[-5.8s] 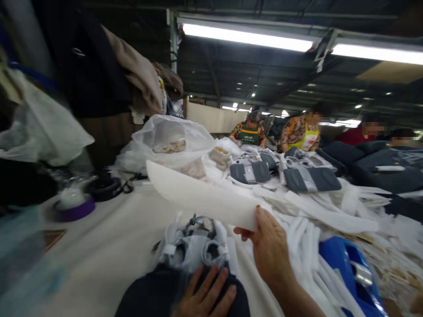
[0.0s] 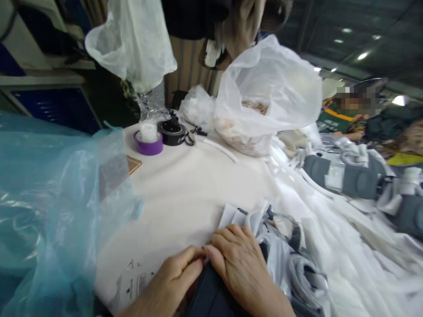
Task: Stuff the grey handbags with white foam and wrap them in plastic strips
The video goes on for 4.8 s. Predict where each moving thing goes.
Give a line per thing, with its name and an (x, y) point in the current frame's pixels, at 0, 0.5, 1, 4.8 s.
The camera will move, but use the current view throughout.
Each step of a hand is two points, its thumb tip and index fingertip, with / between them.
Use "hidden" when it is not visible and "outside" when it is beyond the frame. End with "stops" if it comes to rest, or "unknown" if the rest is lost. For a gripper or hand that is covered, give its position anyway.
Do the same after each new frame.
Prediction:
grey handbag with wrapped handles: (241, 286) (250, 293) (247, 303) (342, 145)
left hand: (207, 263)/(214, 266) (228, 275)/(218, 244) outside/(249, 296) (384, 172)/(365, 178)
right hand: (208, 246)/(211, 254) (301, 313)/(295, 278) outside unknown

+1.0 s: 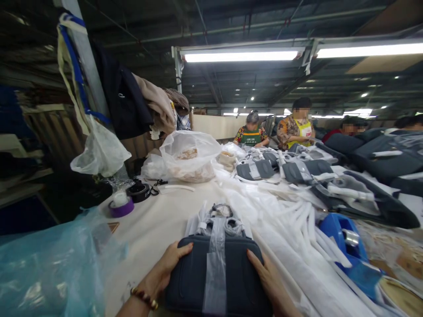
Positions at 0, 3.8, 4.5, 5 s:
grey handbag with wrapped handles: (215, 269) (251, 154) stops
grey handbag with wrapped handles: hidden (282, 191) (246, 208) (215, 223)
left hand: (199, 244)/(199, 247) (252, 163)/(251, 169) (214, 174)/(214, 177) (192, 228)/(191, 219)

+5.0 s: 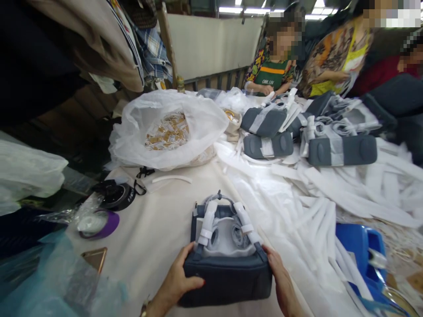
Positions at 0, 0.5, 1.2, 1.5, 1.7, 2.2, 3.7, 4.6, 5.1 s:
grey handbag with wrapped handles: (226, 260) (214, 264) (214, 265) (216, 260) (215, 260) (216, 259) (215, 261) stops
left hand: (199, 283)/(194, 246) (185, 273)/(189, 245) (190, 265)/(184, 253) (198, 258)/(196, 245) (207, 245)/(202, 245) (206, 237)/(202, 237) (194, 237)/(188, 240) (185, 238)/(187, 238) (191, 242)/(187, 249)
right hand: (266, 253)/(259, 247) (254, 264)/(249, 248) (252, 284)/(246, 265) (246, 284)/(246, 268) (246, 284)/(238, 255) (243, 268)/(240, 256) (250, 265)/(248, 267) (254, 261)/(250, 260) (248, 260)/(244, 268)

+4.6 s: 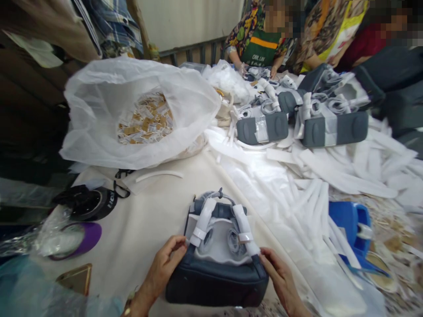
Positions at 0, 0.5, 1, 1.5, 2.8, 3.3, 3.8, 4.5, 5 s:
grey handbag with wrapped handles: (218, 262) (219, 264) (222, 263) (218, 261) (218, 251) (218, 254) (217, 256) (212, 251) (213, 248)
left hand: (186, 244)/(188, 242) (193, 247)/(189, 254) (191, 244)/(190, 253) (201, 266)/(206, 247) (199, 246)/(206, 235) (198, 242)/(196, 231) (198, 244)/(188, 234) (196, 252)/(187, 241) (202, 256)/(193, 242)
right hand: (262, 256)/(257, 253) (256, 257)/(251, 262) (251, 285)/(252, 268) (246, 262)/(240, 247) (240, 248)/(239, 244) (239, 242)/(246, 242) (227, 260)/(217, 247) (217, 251)/(218, 241) (224, 253)/(223, 240)

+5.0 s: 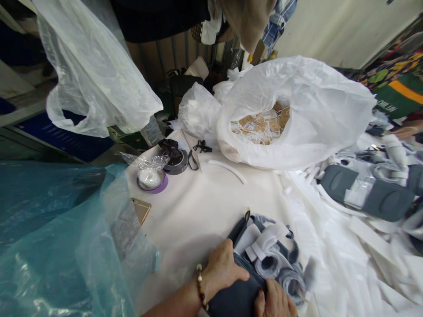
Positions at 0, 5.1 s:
grey handbag with wrapped handles: (254, 277) (278, 284)
left hand: (246, 279)/(234, 252) (265, 270)/(287, 265)
right hand: (261, 292)/(265, 276) outside

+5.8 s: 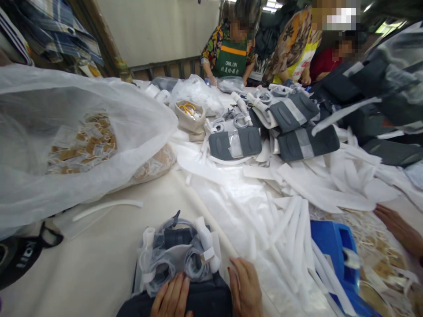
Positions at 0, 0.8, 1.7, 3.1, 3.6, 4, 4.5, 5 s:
grey handbag with wrapped handles: (177, 286) (174, 309) (177, 310) (173, 303) (176, 299) (175, 300) (184, 278) (186, 266)
left hand: (190, 302)/(189, 278) (187, 312)/(188, 304) outside/(192, 305) outside/(189, 292) (165, 303)/(185, 256) (177, 245)/(181, 232) (181, 243)/(184, 230) (182, 243)/(185, 232)
right hand: (231, 272)/(229, 257) (284, 299)/(281, 286) (225, 291)/(214, 288) (222, 306)/(211, 298) (200, 307)/(191, 314) (197, 306)/(191, 310) (256, 309)/(251, 298) outside/(382, 310)

